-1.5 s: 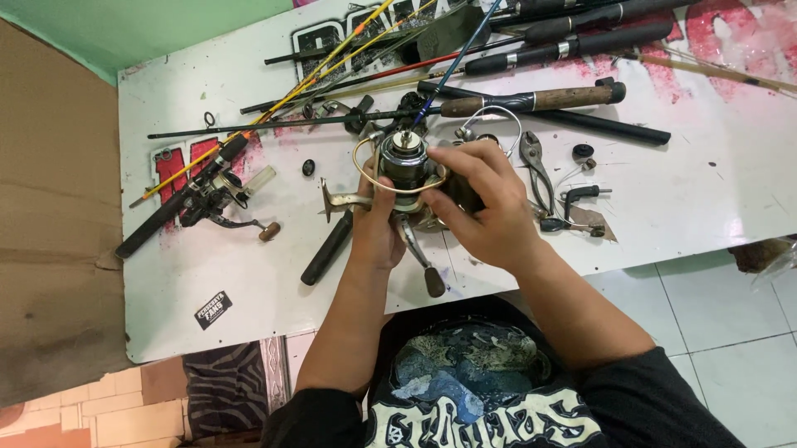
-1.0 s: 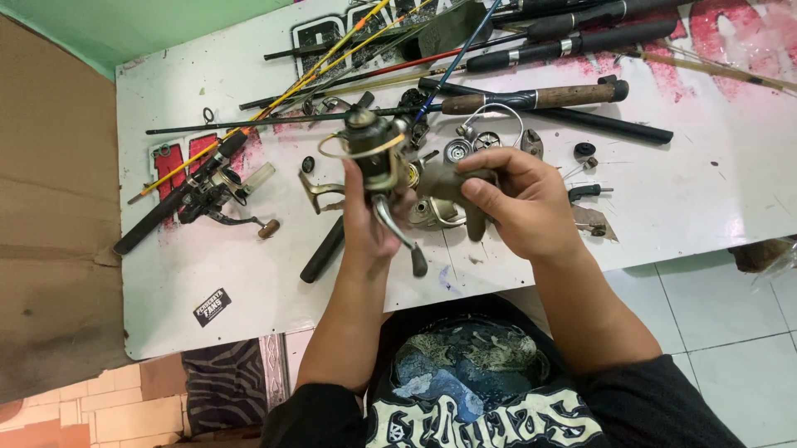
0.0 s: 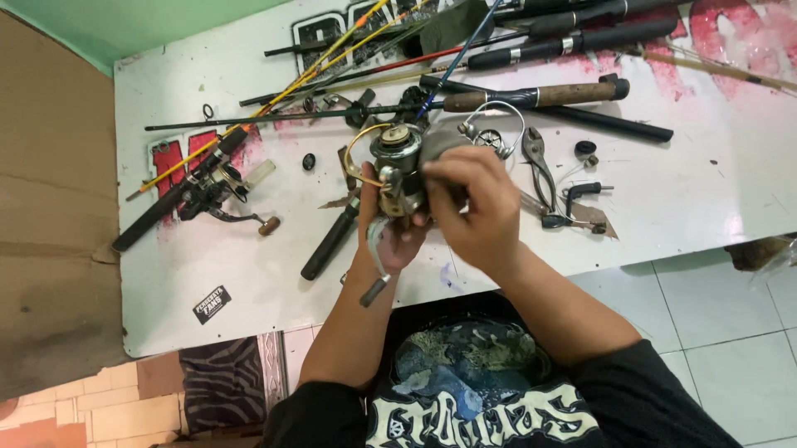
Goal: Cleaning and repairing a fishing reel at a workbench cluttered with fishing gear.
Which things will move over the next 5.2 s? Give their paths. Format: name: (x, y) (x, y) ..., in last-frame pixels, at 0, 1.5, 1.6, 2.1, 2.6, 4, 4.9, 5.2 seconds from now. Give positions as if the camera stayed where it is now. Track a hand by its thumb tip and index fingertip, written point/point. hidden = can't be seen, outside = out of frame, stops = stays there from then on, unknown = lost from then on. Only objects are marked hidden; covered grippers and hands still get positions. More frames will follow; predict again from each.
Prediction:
silver and dark spinning reel with gold bail: (397, 178) (405, 164) (407, 164) (394, 168) (404, 172) (405, 171) (412, 170) (413, 173)
small gray-olive cleaning cloth: (446, 152) (454, 141) (449, 150) (476, 176) (443, 182) (480, 159) (452, 154) (457, 161)
left hand: (356, 163)/(409, 185) (403, 181)/(408, 160) (403, 178)/(406, 164) (379, 174)/(409, 152) (365, 166)/(423, 168) (373, 170)/(420, 157) (381, 187)/(425, 170) (368, 176)/(428, 165)
right hand: (428, 172)/(425, 167) (434, 171)/(430, 165) (423, 185)/(419, 184) (491, 159)/(496, 149) (428, 202)/(433, 194) (503, 153)/(509, 128) (435, 189)/(426, 177) (435, 195)/(431, 192)

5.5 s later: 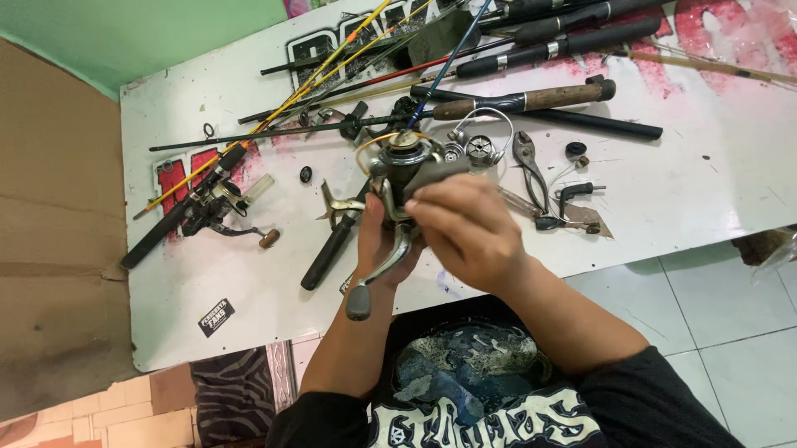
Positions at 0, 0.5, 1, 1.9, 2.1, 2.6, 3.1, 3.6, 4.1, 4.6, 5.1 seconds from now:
silver and dark spinning reel with gold bail: (402, 182) (393, 192) (391, 192) (396, 201) (397, 200) (408, 203) (416, 204) stops
small gray-olive cleaning cloth: (438, 174) (453, 167) (436, 192) (426, 177) (426, 175) (449, 186) (469, 181) (463, 187) (492, 188) (479, 185) (468, 201)
left hand: (361, 193)/(414, 176) (339, 196)/(404, 176) (352, 203)/(387, 183) (406, 223)/(399, 170) (412, 226)/(395, 171) (431, 230)/(412, 171) (448, 232)/(415, 175) (447, 234)/(418, 172) (438, 234)/(408, 172) (439, 238)/(409, 175) (421, 236)/(420, 187)
right hand: (413, 211)/(409, 210) (437, 197)/(431, 198) (433, 191)/(429, 187) (428, 186)/(418, 172) (425, 187)/(418, 174) (440, 193)/(428, 175) (451, 191)/(442, 169) (447, 194)/(441, 175) (490, 161)/(463, 160) (449, 187)/(440, 178) (457, 185)/(442, 188)

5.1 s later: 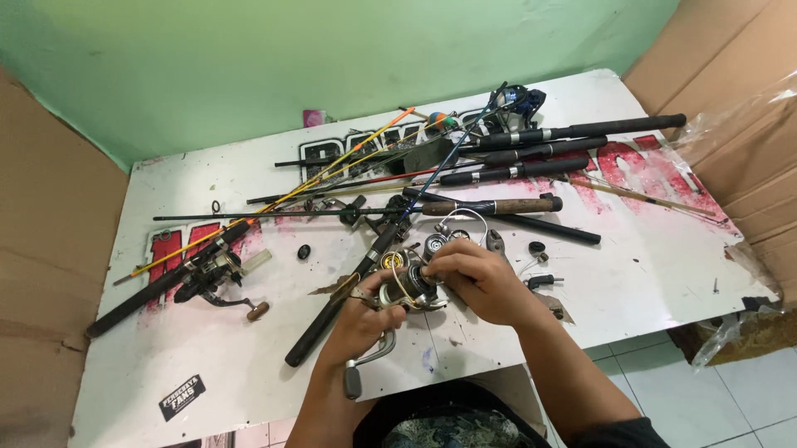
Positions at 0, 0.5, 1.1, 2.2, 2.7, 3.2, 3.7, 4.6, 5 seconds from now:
small gray-olive cleaning cloth: (448, 284) (461, 277) (460, 277) (462, 281) stops
left hand: (404, 318)/(404, 276) (418, 320)/(406, 273) (414, 319)/(404, 272) (418, 319)/(406, 273) stops
right hand: (440, 271)/(428, 272) (435, 278)/(427, 274) (432, 283)/(424, 265) (431, 291)/(423, 266) (435, 291)/(424, 272) (432, 285)/(425, 266) (432, 286)/(422, 262) stops

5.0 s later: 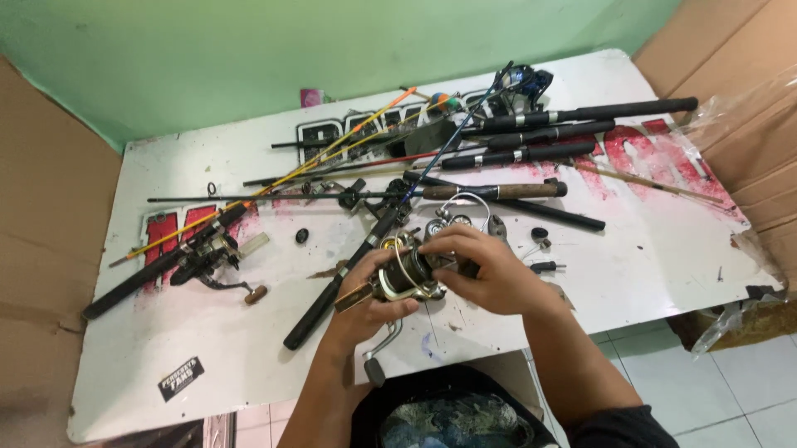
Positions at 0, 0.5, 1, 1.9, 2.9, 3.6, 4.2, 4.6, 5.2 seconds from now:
left hand: (423, 306)/(405, 253) (423, 310)/(397, 247) (421, 306)/(395, 245) (421, 308)/(394, 245) (421, 307)/(393, 244) (422, 306)/(393, 243) (423, 303)/(395, 244) (423, 313)/(401, 256) (417, 321)/(403, 261)
right hand: (435, 275)/(422, 253) (425, 271)/(420, 244) (425, 270)/(419, 232) (425, 267)/(421, 241) (430, 267)/(417, 243) (425, 266)/(424, 237) (425, 267)/(420, 240) (435, 279)/(425, 261) (442, 288)/(427, 266)

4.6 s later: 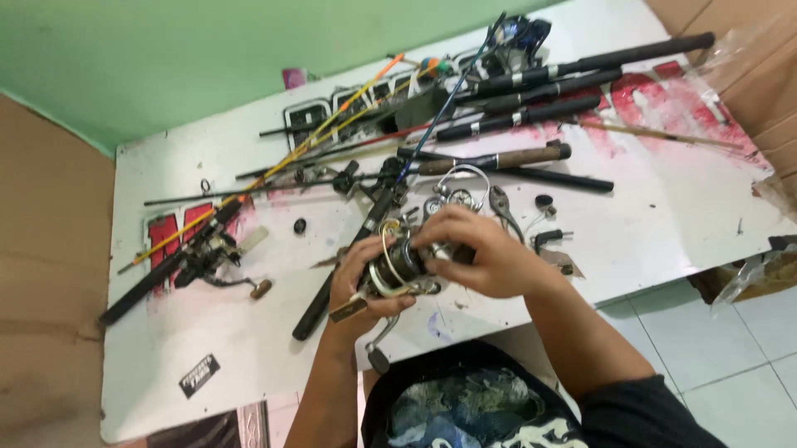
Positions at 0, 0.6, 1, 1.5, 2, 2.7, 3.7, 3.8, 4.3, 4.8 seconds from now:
right hand: (428, 266)/(417, 248) (437, 273)/(420, 252) (432, 268)/(422, 245) (433, 275)/(419, 245) (439, 274)/(421, 253) (425, 259)/(414, 236) (433, 261)/(414, 242) (428, 263)/(415, 230) (432, 263)/(414, 244) (428, 264)/(414, 243)

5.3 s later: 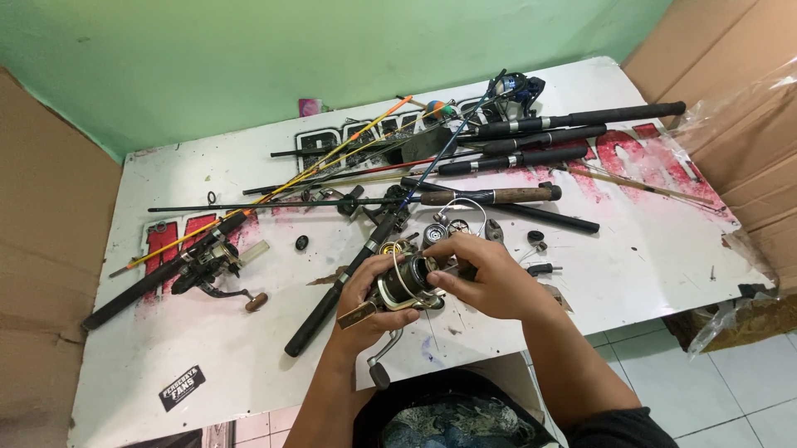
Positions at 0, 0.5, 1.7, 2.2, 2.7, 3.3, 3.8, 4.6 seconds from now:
right hand: (433, 277)/(424, 256) (434, 280)/(426, 261) (437, 279)/(435, 257) (437, 277)/(432, 249) (435, 277)/(431, 250) (429, 284)/(431, 257) (432, 283)/(439, 277) (431, 283)/(441, 284)

